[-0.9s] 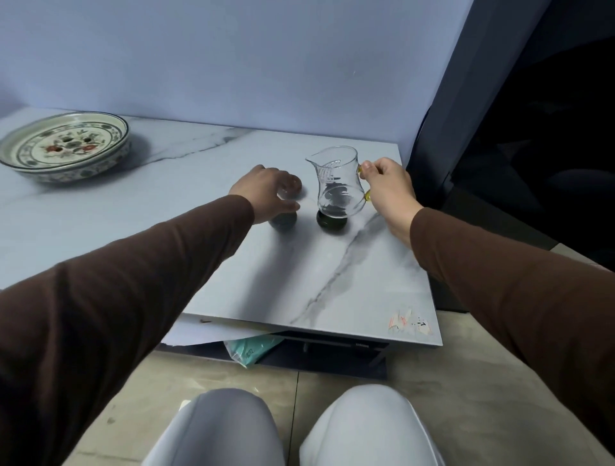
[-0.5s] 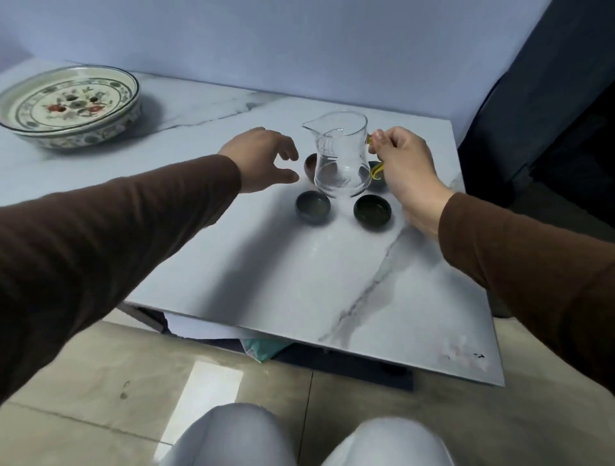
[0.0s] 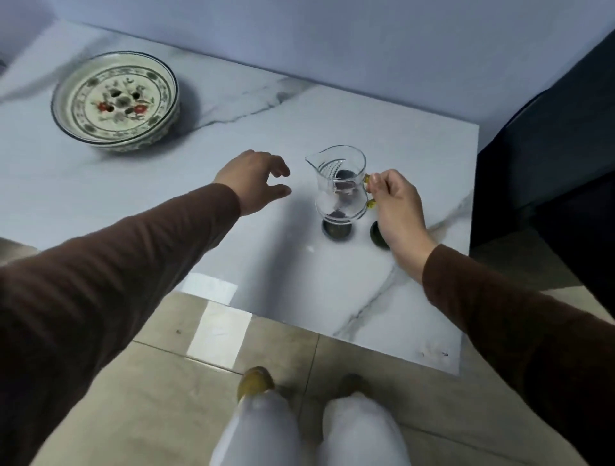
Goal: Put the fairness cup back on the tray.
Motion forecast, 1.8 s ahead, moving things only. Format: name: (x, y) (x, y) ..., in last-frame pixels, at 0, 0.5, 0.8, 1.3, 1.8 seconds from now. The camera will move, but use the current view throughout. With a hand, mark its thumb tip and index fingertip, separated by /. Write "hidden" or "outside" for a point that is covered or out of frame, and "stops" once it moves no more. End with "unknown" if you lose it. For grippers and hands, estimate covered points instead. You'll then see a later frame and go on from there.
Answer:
clear glass fairness cup with yellow handle: (341, 184) (158, 130) (69, 86) (25, 34) (46, 40)
left hand: (290, 189)/(288, 175) (110, 160)/(119, 145) (26, 128)/(41, 115) outside/(7, 59) (11, 63)/(30, 57)
right hand: (373, 176)/(370, 195) (207, 115)/(208, 148) (112, 72)/(117, 105) (61, 27)/(59, 53) (75, 52)/(56, 47)

